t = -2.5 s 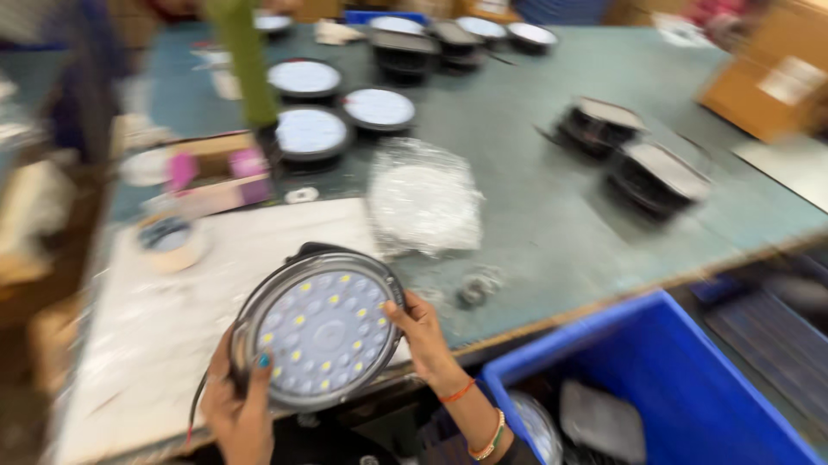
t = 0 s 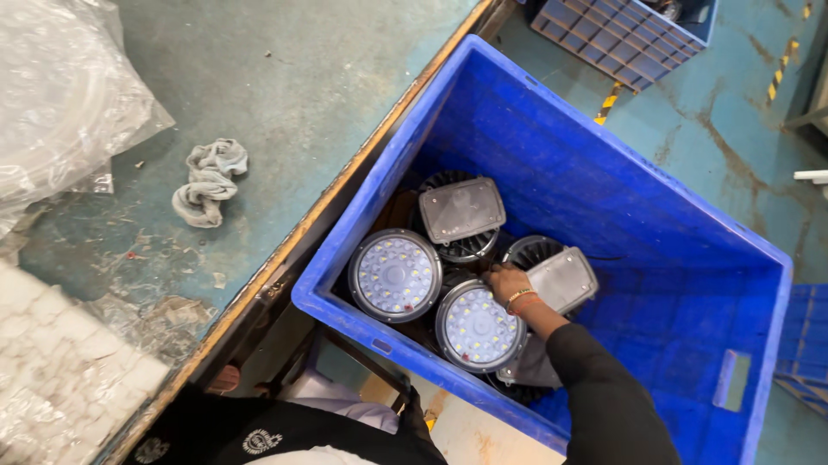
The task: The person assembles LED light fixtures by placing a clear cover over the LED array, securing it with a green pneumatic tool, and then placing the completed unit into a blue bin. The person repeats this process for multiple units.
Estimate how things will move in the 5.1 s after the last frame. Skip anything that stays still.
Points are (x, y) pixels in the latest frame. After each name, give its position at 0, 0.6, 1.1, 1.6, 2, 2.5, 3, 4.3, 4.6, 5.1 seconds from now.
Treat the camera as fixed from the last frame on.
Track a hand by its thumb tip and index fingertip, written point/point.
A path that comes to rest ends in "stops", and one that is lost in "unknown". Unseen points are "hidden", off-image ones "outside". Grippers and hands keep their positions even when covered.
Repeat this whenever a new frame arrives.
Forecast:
round LED fixture with clear lens cover: (480, 325) (460, 328) (473, 348) hidden hidden hidden hidden hidden hidden hidden
right hand: (476, 281)/(472, 272) (433, 286)/(436, 278) (446, 299)/(447, 295) (361, 219)/(366, 205) outside outside outside outside outside outside

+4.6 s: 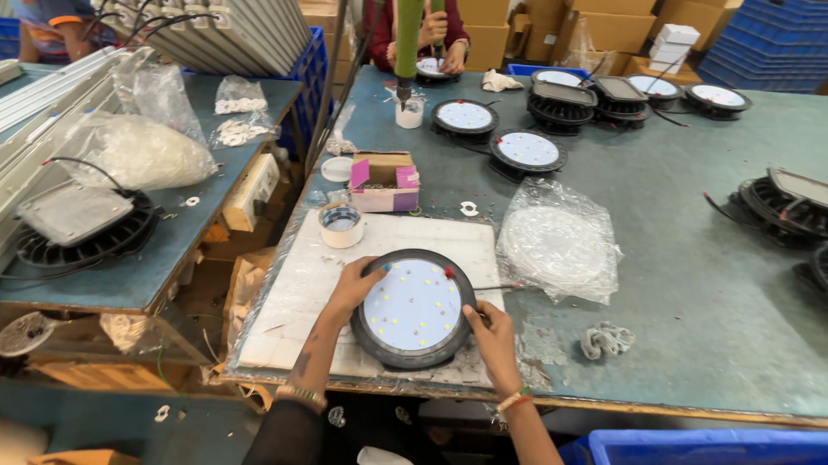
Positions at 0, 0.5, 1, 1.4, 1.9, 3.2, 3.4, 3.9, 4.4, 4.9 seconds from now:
round black LED fixture with grey back box and cable: (413, 307) (397, 319) (413, 318) (419, 309) (415, 294) (416, 312) (412, 332) (409, 336) (414, 333) (434, 337)
left hand: (384, 273)/(385, 267) (370, 305)/(358, 268) (406, 338)/(389, 308) (434, 300)/(435, 293) (419, 241)/(417, 246) (400, 307)/(397, 269) (418, 349)/(395, 295) (442, 390)/(418, 283) (470, 369)/(418, 290) (486, 405)/(486, 334)
right hand: (468, 308)/(465, 312) (448, 308)/(442, 293) (471, 288)/(454, 286) (399, 197)/(402, 219) (388, 167)/(407, 186) (432, 289)/(428, 291) (430, 322)/(425, 315) (455, 342)/(430, 327) (463, 338)/(466, 323) (487, 384)/(479, 370)

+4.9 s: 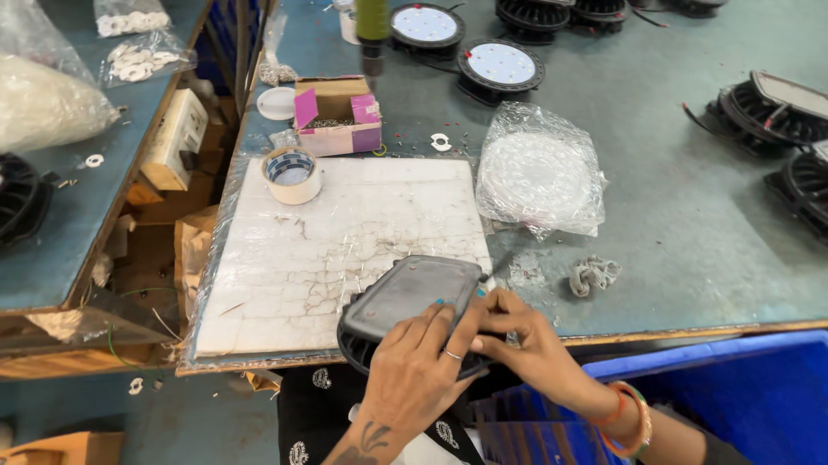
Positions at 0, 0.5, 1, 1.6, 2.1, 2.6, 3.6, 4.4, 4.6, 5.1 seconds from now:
round black LED fixture with grey back box and cable: (414, 310) (417, 308) (408, 304) (422, 299) (415, 292) (429, 293) (393, 292) (390, 297) (389, 306) (404, 307)
left hand: (478, 375)/(475, 303) (471, 350)/(494, 304) (462, 348)/(473, 302) (459, 346)/(475, 314) (415, 340)/(412, 313) unknown
right hand: (476, 350)/(466, 335) (481, 341)/(477, 325) (467, 339)/(470, 320) (471, 338)/(473, 327) (436, 356)/(439, 338) (450, 338)/(452, 329) (452, 335)/(456, 320) (452, 339)/(451, 332) (451, 338)/(453, 324) (462, 339)/(464, 329)

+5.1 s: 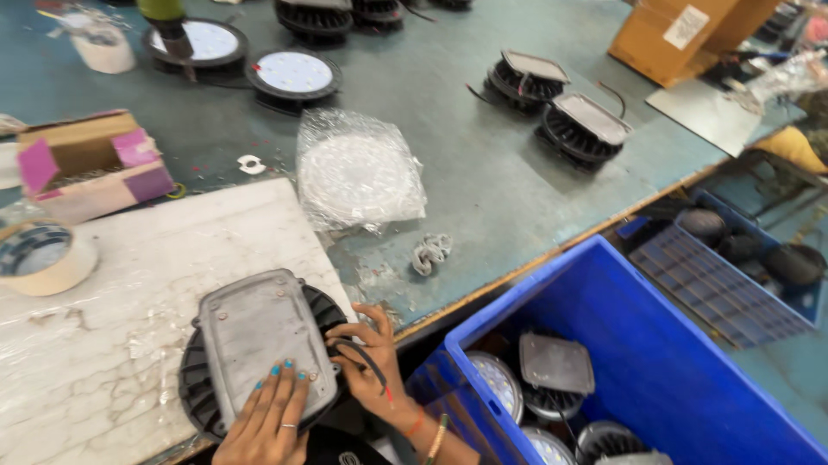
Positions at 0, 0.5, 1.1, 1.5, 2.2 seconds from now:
left hand: (308, 416)/(299, 370) (287, 425)/(296, 382) stops

